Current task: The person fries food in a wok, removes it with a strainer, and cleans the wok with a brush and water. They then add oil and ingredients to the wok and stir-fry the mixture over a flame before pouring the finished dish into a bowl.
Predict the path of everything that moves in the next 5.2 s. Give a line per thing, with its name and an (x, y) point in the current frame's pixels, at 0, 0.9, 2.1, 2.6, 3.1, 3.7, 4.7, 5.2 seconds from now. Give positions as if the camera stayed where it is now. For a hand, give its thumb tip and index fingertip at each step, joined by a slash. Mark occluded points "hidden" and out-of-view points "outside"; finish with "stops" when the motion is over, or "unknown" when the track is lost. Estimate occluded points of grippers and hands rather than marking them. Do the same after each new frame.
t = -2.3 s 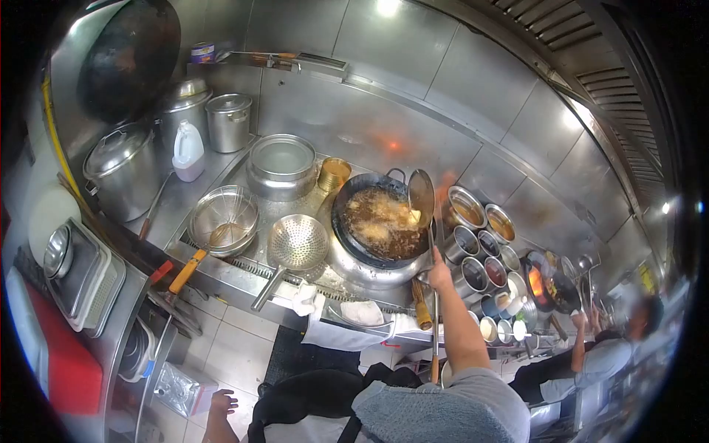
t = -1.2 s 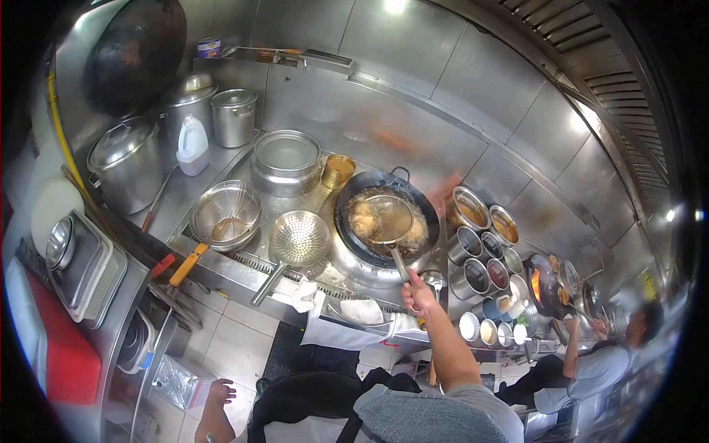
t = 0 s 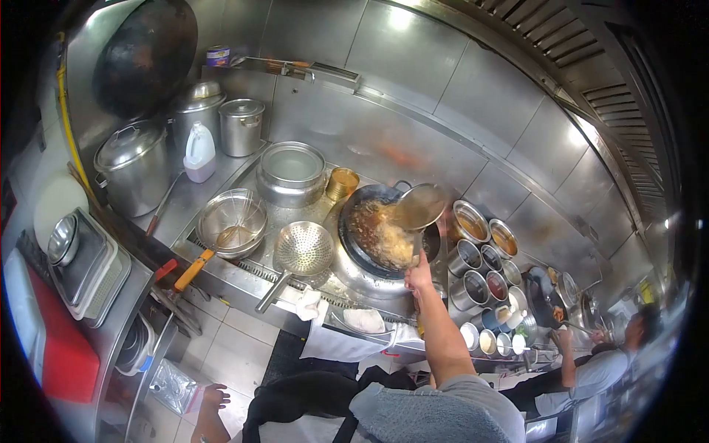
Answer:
fine mesh skimmer: (419, 207) (332, 149) (402, 208) (457, 237) (475, 231) (452, 217) (372, 122) (374, 137)
left hand: (224, 392)/(226, 384) (194, 419)/(197, 411) (217, 392)/(223, 387) (251, 402)/(255, 393) (277, 421)/(280, 413) (270, 437)/(272, 424) (218, 364)/(221, 356) (206, 363)/(211, 361)
right hand: (410, 269)/(423, 247) (324, 212)/(334, 190) (397, 278)/(411, 264) (447, 297)/(455, 284) (464, 294)/(473, 275) (446, 272)/(450, 250) (360, 202)/(369, 176) (378, 212)/(383, 193)

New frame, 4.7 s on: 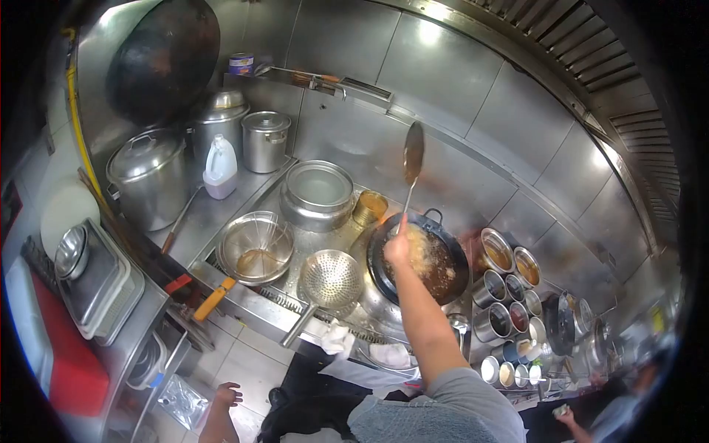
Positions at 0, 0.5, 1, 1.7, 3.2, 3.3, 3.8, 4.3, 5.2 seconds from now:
fine mesh skimmer: (413, 153) (415, 169) (476, 261) (435, 253) (469, 263) (461, 277) (424, 260) (446, 257) (455, 184)
left hand: (236, 391)/(238, 383) (222, 387)/(227, 386) (241, 368)/(249, 361) outside/(292, 439) (250, 400)/(256, 394) (248, 395)/(255, 388) (252, 400)/(260, 391) (282, 412)/(289, 403) (245, 433)/(250, 424)
right hand: (397, 239)/(408, 211) (416, 251)/(421, 230) (463, 328)/(473, 311) (447, 306)/(445, 299) (474, 323)/(477, 306) (465, 332)/(468, 318) (436, 308)/(434, 300) (459, 317)/(458, 307) (454, 265)/(461, 243)

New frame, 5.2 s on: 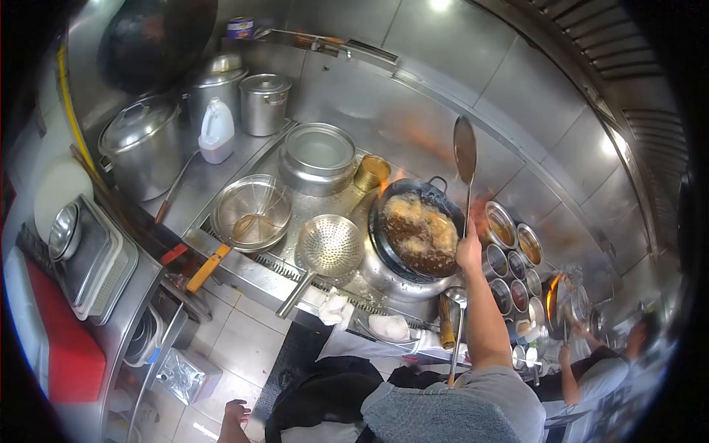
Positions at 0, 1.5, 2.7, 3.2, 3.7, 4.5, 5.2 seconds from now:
fine mesh skimmer: (465, 151) (261, 209) stops
large white towel: (366, 350) (342, 344) outside outside outside outside hidden
left hand: (242, 408)/(246, 399) (331, 339)/(328, 331) (408, 376)/(419, 380) (385, 411)/(398, 399) (361, 393)/(358, 388) outside outside
right hand: (461, 235)/(469, 213) (364, 338)/(352, 335) (404, 403)/(411, 387) outside/(418, 442) outside unknown

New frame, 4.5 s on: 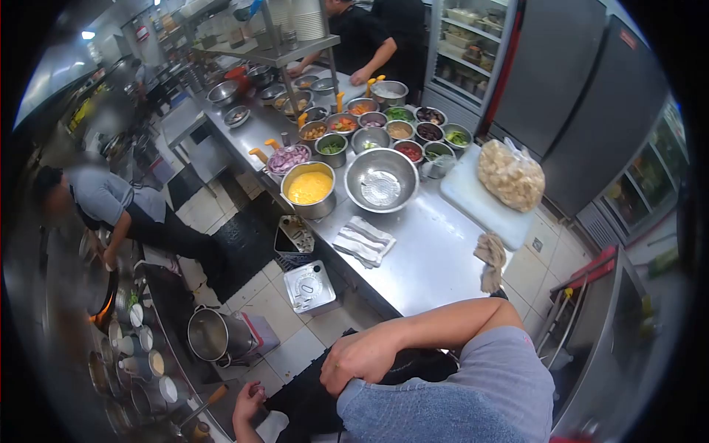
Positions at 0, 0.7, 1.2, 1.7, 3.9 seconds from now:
left hand: (263, 389)/(259, 380) (262, 366)/(258, 361) (269, 378)/(266, 373) (274, 406)/(274, 403) (281, 398)/(282, 393)
right hand: (359, 401)/(351, 385) (288, 431)/(278, 415) (303, 265)/(291, 250) (355, 300)/(350, 292) (332, 261)/(325, 242)

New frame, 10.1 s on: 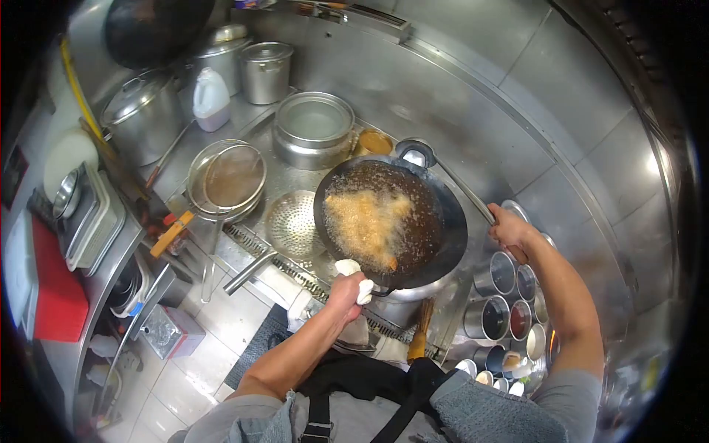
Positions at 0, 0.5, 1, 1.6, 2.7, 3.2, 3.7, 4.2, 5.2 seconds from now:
black wok with fried food: (389, 224) (333, 210) (293, 200) (284, 197) (284, 191) (288, 177) (286, 160) (298, 165) (267, 114)
long metal ladle with wooden grip: (463, 188) (401, 163) (354, 143) (339, 138) (333, 130) (314, 108) (320, 94) (327, 99) (213, 38)
small folded white cloth: (356, 279) (289, 273) (247, 264) (230, 264) (220, 257) (228, 242) (225, 221) (239, 224) (262, 218)
left hand: (365, 272)/(364, 270) (296, 264)/(295, 263) (249, 253)/(250, 252) (230, 251)/(231, 248) (220, 243)/(224, 244) (224, 227)/(229, 230) (220, 205)/(225, 210) (233, 208)/(239, 210) (257, 207)/(276, 210)
right hand: (492, 231)/(485, 214) (436, 204)/(426, 180) (380, 176)/(371, 156) (360, 165)/(351, 147) (353, 153)/(347, 145) (328, 121)/(320, 114) (334, 103)/(324, 95) (343, 110)/(335, 98) (202, 6)/(201, 15)

